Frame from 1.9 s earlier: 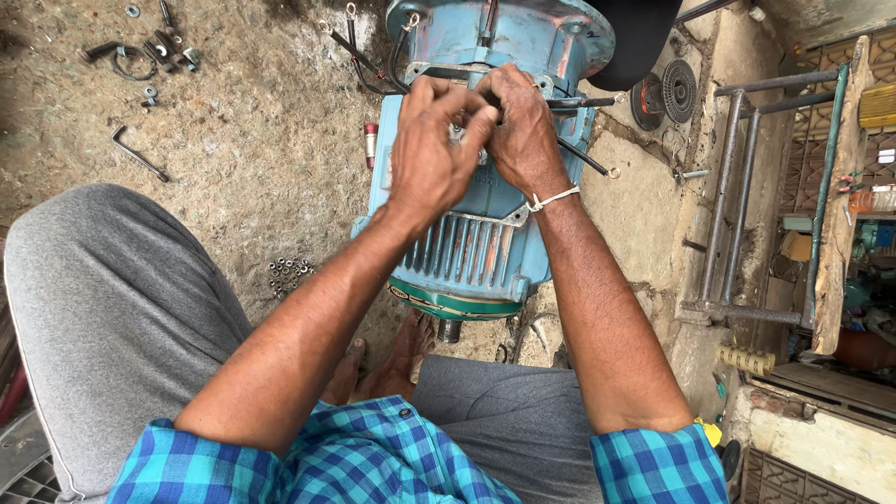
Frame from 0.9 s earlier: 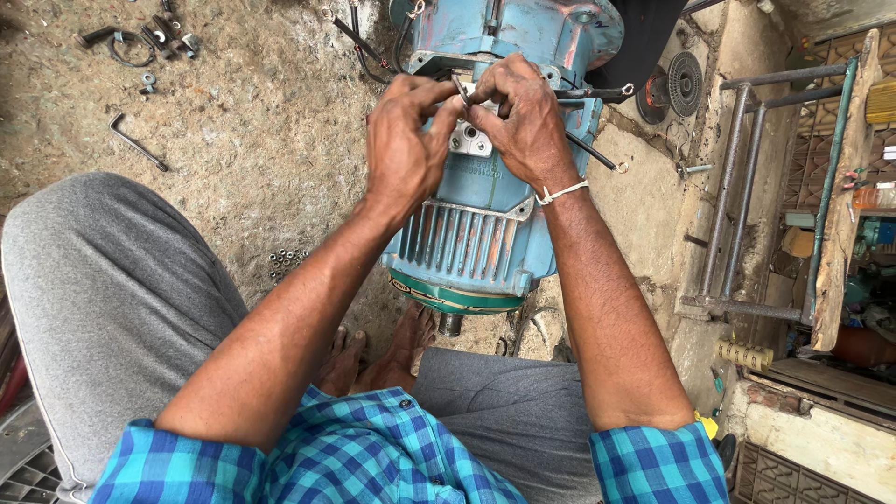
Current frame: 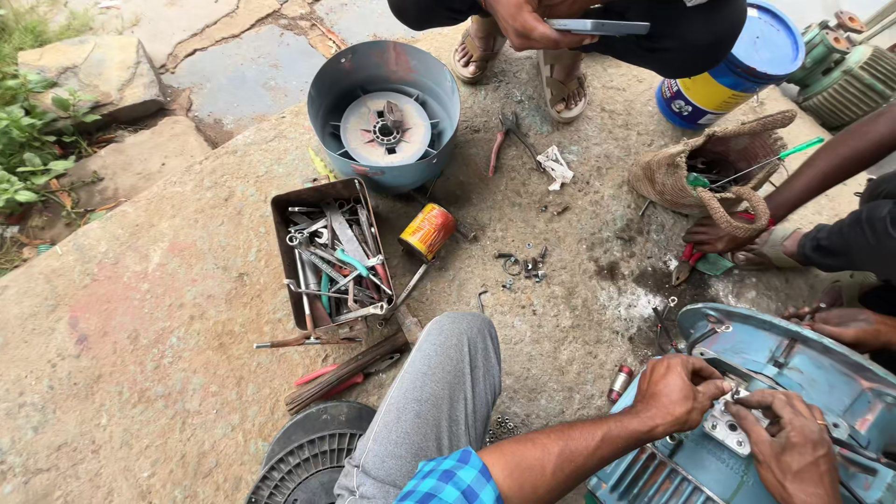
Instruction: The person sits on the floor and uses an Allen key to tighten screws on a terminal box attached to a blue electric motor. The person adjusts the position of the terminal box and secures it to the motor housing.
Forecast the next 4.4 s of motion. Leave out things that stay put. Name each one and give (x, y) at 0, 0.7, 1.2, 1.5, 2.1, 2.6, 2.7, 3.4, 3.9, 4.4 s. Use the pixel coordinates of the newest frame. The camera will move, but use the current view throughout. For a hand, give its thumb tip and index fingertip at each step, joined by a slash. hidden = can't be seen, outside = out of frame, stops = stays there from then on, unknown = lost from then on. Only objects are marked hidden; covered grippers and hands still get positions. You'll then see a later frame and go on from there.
small dark Allen key: (731, 398) (734, 416) (736, 409) (740, 408) (747, 405) (753, 402) (754, 401) (751, 417) stops
left hand: (735, 386)/(724, 380) (734, 424)/(741, 409) (742, 419)/(732, 402) (746, 418)/(746, 406) (713, 471)/(755, 393) (712, 457)/(752, 397) (715, 457)/(756, 398) (702, 474)/(727, 395) (696, 475)/(740, 404) (696, 475)/(741, 407)
right hand: (735, 415)/(746, 402) (732, 424)/(737, 407) (739, 424)/(741, 402) (736, 413)/(760, 381) outside/(792, 497) (755, 439)/(754, 434) (771, 408)/(772, 404) (766, 430)/(765, 417) stops

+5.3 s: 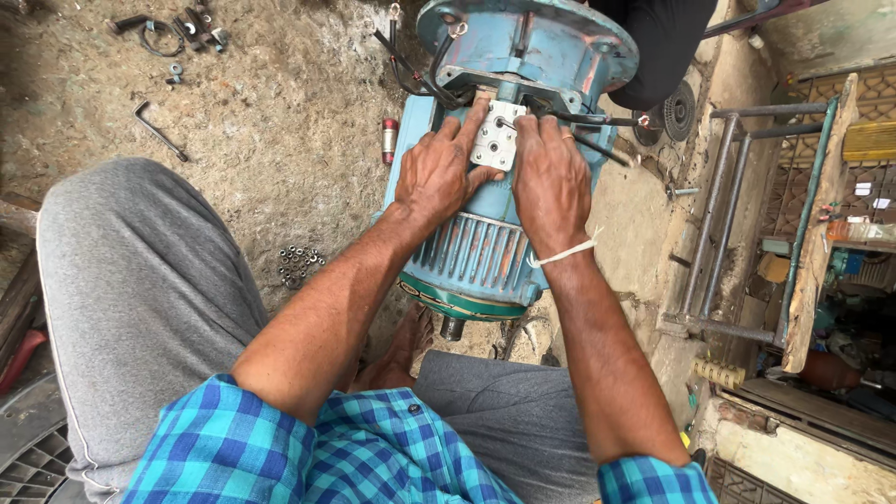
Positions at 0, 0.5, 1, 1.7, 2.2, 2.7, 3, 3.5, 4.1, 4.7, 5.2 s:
left hand: (499, 179)/(484, 91) (499, 177)/(482, 94) (499, 175)/(490, 80) (484, 176)/(506, 108) (485, 174)/(508, 110) (489, 175)/(503, 105) (495, 176)/(505, 104) (501, 179)/(514, 98) (501, 179)/(511, 104) (498, 181)/(501, 93) (499, 181)/(503, 93)
right hand: (523, 136)/(527, 120) (519, 145)/(519, 124) (528, 129)/(530, 117) (527, 127)/(529, 118) (528, 128)/(525, 118) (521, 104)/(526, 96) (521, 107)/(526, 96) (518, 116)/(530, 97) (518, 122)/(531, 109) (524, 135)/(528, 114) (520, 153)/(524, 130)

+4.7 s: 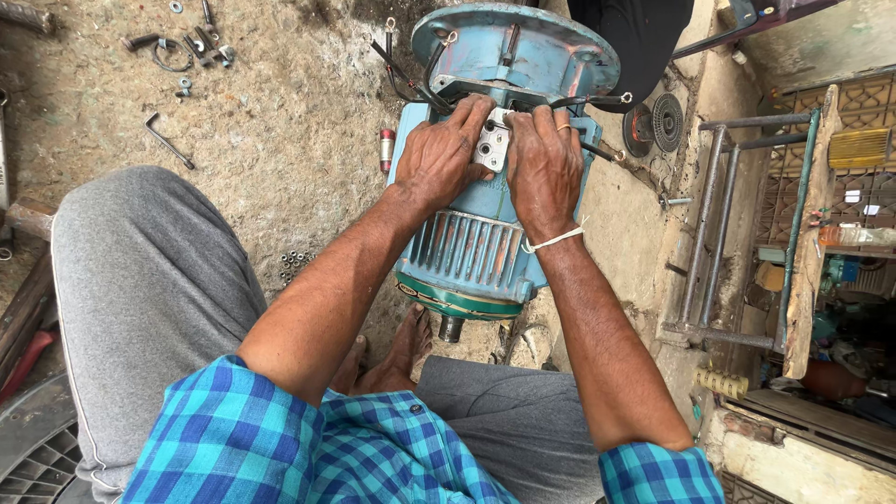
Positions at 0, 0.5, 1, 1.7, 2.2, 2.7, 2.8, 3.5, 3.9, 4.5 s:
small dark Allen key: (501, 126) (500, 131) (501, 129) (499, 142) (494, 144) (497, 144) (500, 145) (500, 157) (500, 142) (501, 143)
left hand: (490, 181)/(490, 97) (491, 181)/(492, 97) (491, 178)/(487, 99) (479, 170)/(485, 128) (489, 142)/(485, 138) (487, 143)/(485, 137) (488, 143)/(485, 138) (488, 147)/(487, 138) stops
right hand: (512, 136)/(516, 116) (510, 153)/(512, 130) (512, 135)/(518, 121) (508, 153)/(514, 142) (513, 146)/(510, 141) (508, 150)/(516, 139) (509, 153)/(520, 140) (511, 172)/(514, 157) (519, 149)/(517, 138) (520, 141)/(518, 136)

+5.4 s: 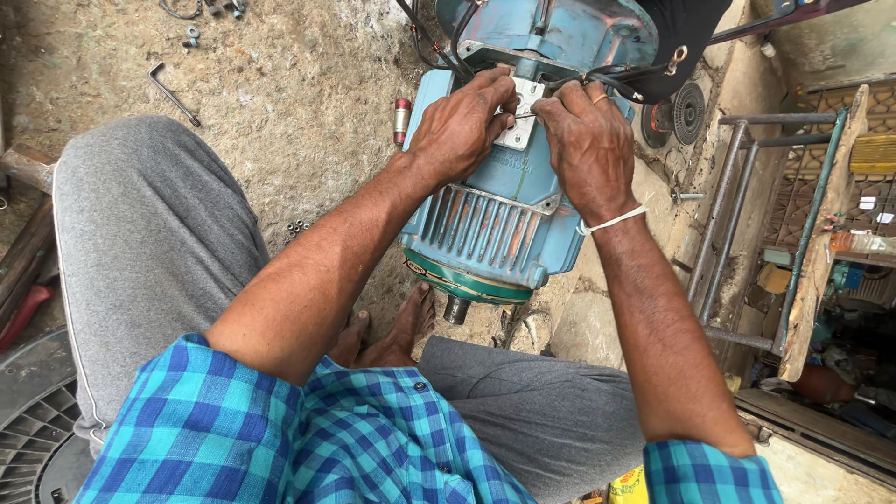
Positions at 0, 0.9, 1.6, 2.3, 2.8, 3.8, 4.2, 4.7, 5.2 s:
left hand: (511, 121)/(509, 107) (507, 117)/(509, 95) (504, 119)/(506, 105) (508, 121)/(506, 102) (508, 120)/(503, 73) (516, 117)/(518, 95) (512, 128)/(511, 110) (515, 130)/(510, 115) (516, 122)/(514, 102)
right hand: (543, 119)/(539, 109) (537, 145)/(539, 121) (537, 136)/(536, 123) (534, 124)/(537, 108) (530, 157)/(542, 124) (538, 134)/(537, 120) (542, 119)/(539, 111) stops

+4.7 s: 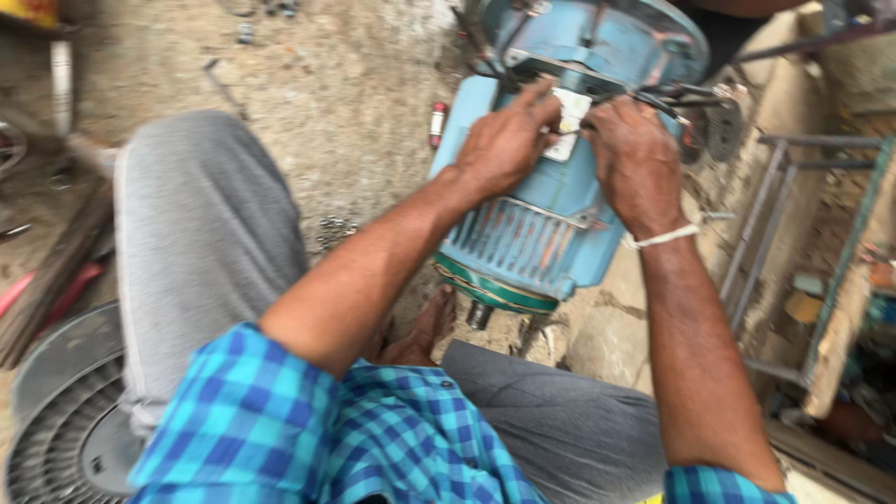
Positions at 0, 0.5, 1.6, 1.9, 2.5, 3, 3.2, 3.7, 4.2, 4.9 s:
left hand: (555, 141)/(551, 126) (558, 133)/(556, 113) (557, 126)/(555, 111) (555, 127)/(553, 114) (543, 172)/(535, 111) (549, 159)/(537, 115) (549, 158)/(538, 114) (548, 157)/(537, 114) (544, 158)/(533, 117) (562, 110)/(554, 117)
right hand: (584, 134)/(588, 122) (579, 129)/(588, 114) (562, 135)/(587, 119) (563, 135)/(586, 121) (571, 131)/(590, 114) (583, 132)/(591, 126) (584, 136)/(587, 127) (577, 160)/(577, 134) (568, 168)/(577, 141) (583, 132)/(588, 124)

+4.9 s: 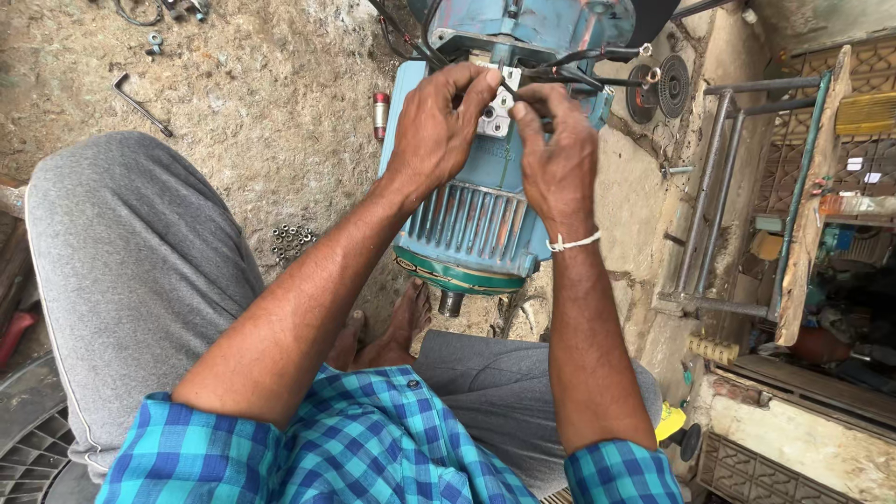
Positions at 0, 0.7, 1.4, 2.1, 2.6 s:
small dark Allen key: (508, 88) (459, 88) (477, 113) (488, 115) (485, 118)
left hand: (496, 84)/(490, 92) (455, 96)/(455, 98) (462, 114)/(466, 107) (463, 117)/(477, 109) (464, 118)/(482, 106)
right hand: (520, 103)/(525, 95) (542, 131)/(542, 126) (511, 136)/(505, 110) (505, 134)/(498, 105) (500, 133)/(494, 103)

